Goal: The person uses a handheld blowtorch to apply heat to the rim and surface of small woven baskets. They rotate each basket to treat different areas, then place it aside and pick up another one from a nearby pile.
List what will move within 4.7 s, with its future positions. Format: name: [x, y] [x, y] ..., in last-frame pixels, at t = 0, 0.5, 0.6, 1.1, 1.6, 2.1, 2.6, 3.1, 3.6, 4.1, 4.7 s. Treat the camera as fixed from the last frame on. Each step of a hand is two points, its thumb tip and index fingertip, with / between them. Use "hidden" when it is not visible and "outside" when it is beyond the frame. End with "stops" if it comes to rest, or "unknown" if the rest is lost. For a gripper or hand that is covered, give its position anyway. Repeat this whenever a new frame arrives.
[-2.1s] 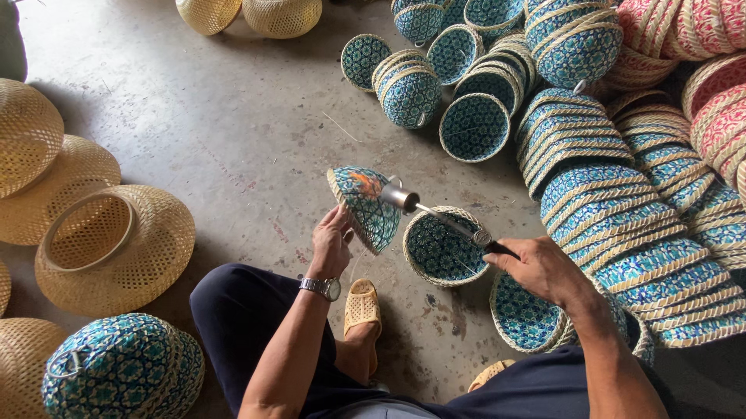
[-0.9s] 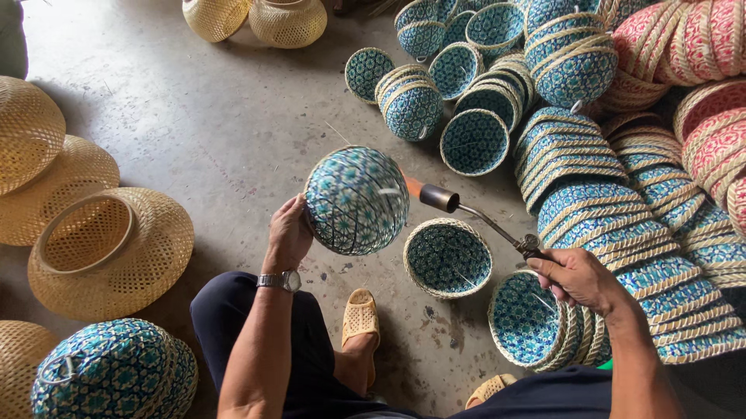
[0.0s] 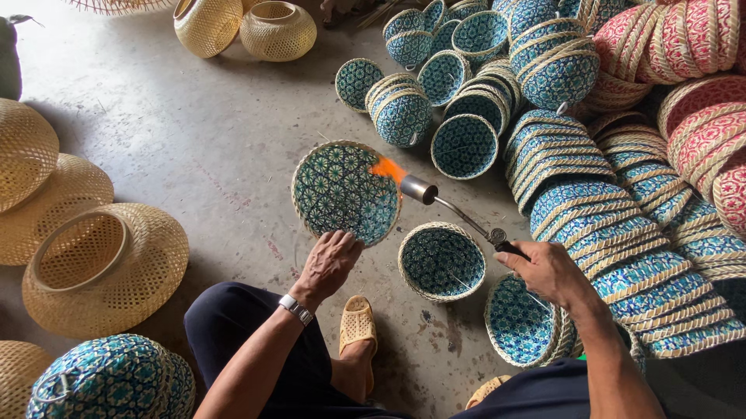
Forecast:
handheld gas blowtorch: [464, 216] [435, 211] [448, 208] [479, 176] [455, 200] [431, 243] [418, 254] [439, 237] [449, 231] [436, 238] [466, 228]
small blue patterned woven basket: [346, 194] [379, 221] [380, 220] [424, 237] [447, 283] [402, 238] [355, 202] [336, 198] [356, 206] [381, 207] [362, 194]
left hand: [353, 253]/[358, 245] [378, 279]/[383, 270] [380, 280]/[386, 269] [444, 306]/[457, 281] [407, 255]/[404, 225] [367, 262]/[371, 252] [347, 249]/[337, 233] [339, 251]/[326, 232] [346, 251]/[339, 235] [362, 248]/[358, 237] [333, 226]/[335, 221]
right hand: [502, 258]/[505, 259] [472, 246]/[476, 243] [478, 246]/[484, 244] [478, 236]/[493, 240] [485, 251]/[490, 241] [473, 270]/[480, 265] [459, 279]/[468, 278] [471, 275]/[480, 274] [479, 267]/[489, 266] [467, 269]/[476, 273] [496, 267]/[506, 272]

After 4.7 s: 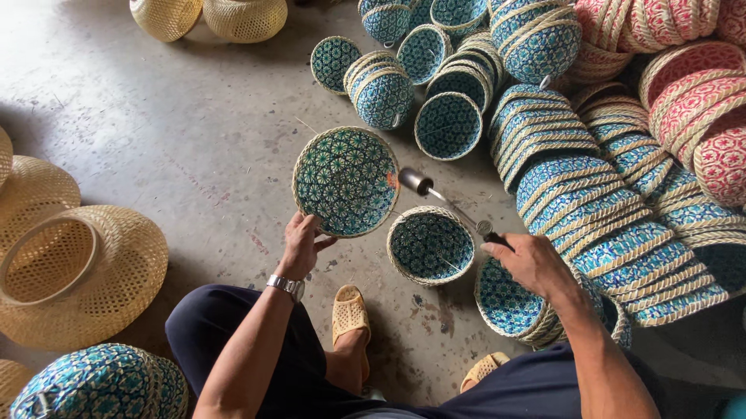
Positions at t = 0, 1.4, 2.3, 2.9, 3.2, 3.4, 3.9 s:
handheld gas blowtorch: [456, 211] [438, 222] [472, 184] [484, 184] [473, 214] [437, 241] [453, 222]
small blue patterned woven basket: [346, 182] [378, 206] [371, 215] [334, 248] [340, 205] [321, 218] [317, 201]
left hand: [318, 217]/[321, 212] [340, 222]/[346, 223] [340, 240]/[320, 233] [327, 274]/[325, 269] [332, 248]/[325, 246] [320, 227]/[318, 226] [255, 207]/[273, 198]
right hand: [488, 249]/[498, 252] [467, 257]/[481, 263] [496, 232]/[505, 245] [516, 235]/[521, 242] [507, 255]/[514, 259] [486, 271]/[483, 271] [497, 258]/[497, 265]

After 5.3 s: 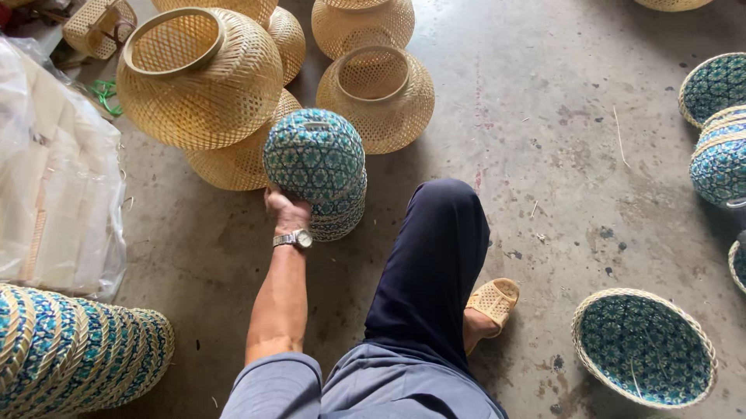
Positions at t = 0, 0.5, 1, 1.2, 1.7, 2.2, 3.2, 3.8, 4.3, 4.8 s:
small blue patterned woven basket: [314, 157] [319, 170] [355, 156] stops
small blue patterned woven basket: [643, 348] [643, 348] [643, 348] [643, 348] [643, 348] [653, 318] [650, 239] [618, 219] [609, 207] [616, 190]
small blue patterned woven basket: hidden hidden hidden hidden hidden [640, 322] [656, 417] stops
left hand: [272, 174]/[280, 165] [335, 177]/[294, 150] [346, 181]/[333, 143] [419, 157]/[405, 123] [685, 354]/[665, 356] [690, 322]/[677, 322] [636, 241]/[628, 246] [630, 180]/[629, 180] [597, 147]/[600, 160] [577, 136]/[596, 145]

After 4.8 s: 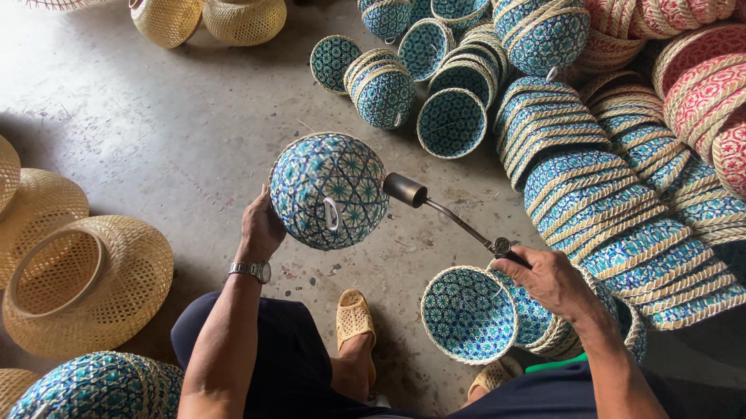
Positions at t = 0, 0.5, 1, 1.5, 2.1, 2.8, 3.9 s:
handheld gas blowtorch: [462, 223] [450, 231] [450, 226] [464, 218] [447, 222] [432, 227] [462, 220]
small blue patterned woven basket: [329, 191] [323, 173] [325, 171] [330, 179] [349, 202] [351, 209] [332, 198]
left hand: [264, 186]/[283, 180] [268, 192]/[288, 180] [273, 194]/[291, 182] [272, 181]/[286, 181] [321, 215]/[329, 213] [341, 227]/[343, 218] [286, 216]/[296, 204]
right hand: [498, 265]/[503, 269] [489, 267]/[496, 269] [485, 269]/[492, 269] [500, 260]/[503, 263] [485, 259]/[491, 258] [470, 263]/[479, 262] [501, 255]/[506, 266]

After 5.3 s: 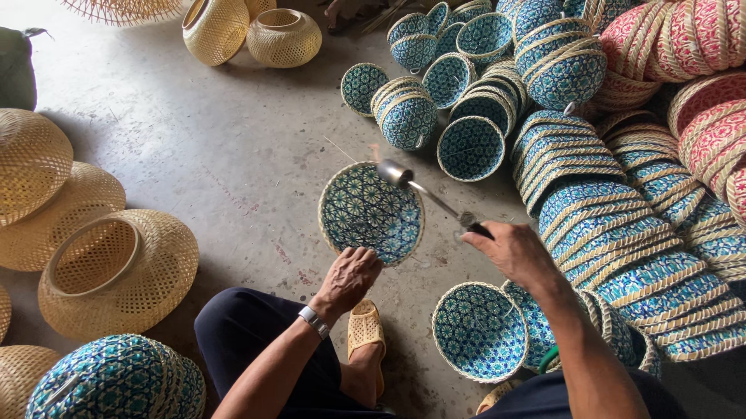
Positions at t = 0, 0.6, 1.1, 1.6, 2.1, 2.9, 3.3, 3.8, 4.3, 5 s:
handheld gas blowtorch: [438, 203] [437, 206] [485, 172] [451, 195] [410, 234] [401, 263] [423, 253] [417, 260] [448, 223] [455, 220]
small blue patterned woven basket: [372, 215] [381, 220] [430, 240] [431, 287] [387, 231] [357, 207] [337, 201] [338, 199] [348, 203] [373, 226]
left hand: [375, 271]/[377, 265] [392, 278]/[395, 269] [460, 309]/[462, 273] [381, 253]/[390, 250] [357, 265]/[361, 254] [345, 254]/[326, 230] [336, 251]/[310, 229] [337, 251]/[310, 226] [334, 246]/[317, 232] [340, 248]/[340, 228]
right hand: [468, 240]/[479, 243] [460, 248]/[475, 250] [484, 234]/[496, 240] [476, 245]/[488, 241] [441, 273]/[451, 271] [437, 286]/[443, 283] [453, 283]/[462, 284] [455, 282]/[462, 281] [478, 262]/[488, 262] [487, 256]/[500, 263]

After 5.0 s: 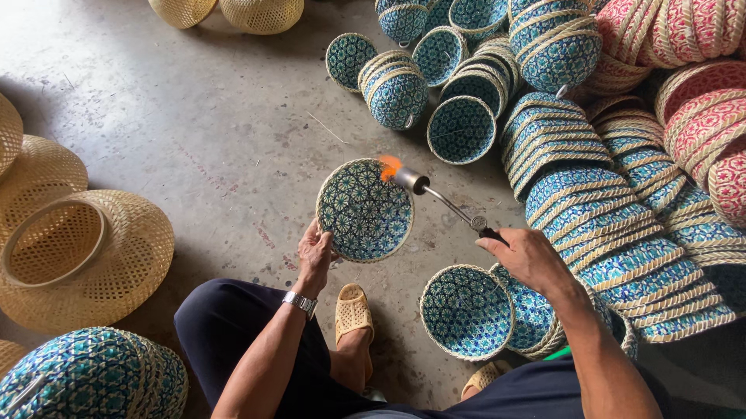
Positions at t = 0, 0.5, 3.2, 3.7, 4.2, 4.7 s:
handheld gas blowtorch: [451, 206] [435, 232] hidden hidden hidden [548, 179]
small blue patterned woven basket: [365, 211] [381, 216] [18, 391] [28, 394] [8, 406] hidden
left hand: [330, 234]/[329, 212] [343, 232]/[346, 217] outside outside/[5, 387] [33, 369]/outside [421, 301]/[407, 256]
right hand: [483, 244]/[496, 250] [459, 256]/[472, 260] unknown

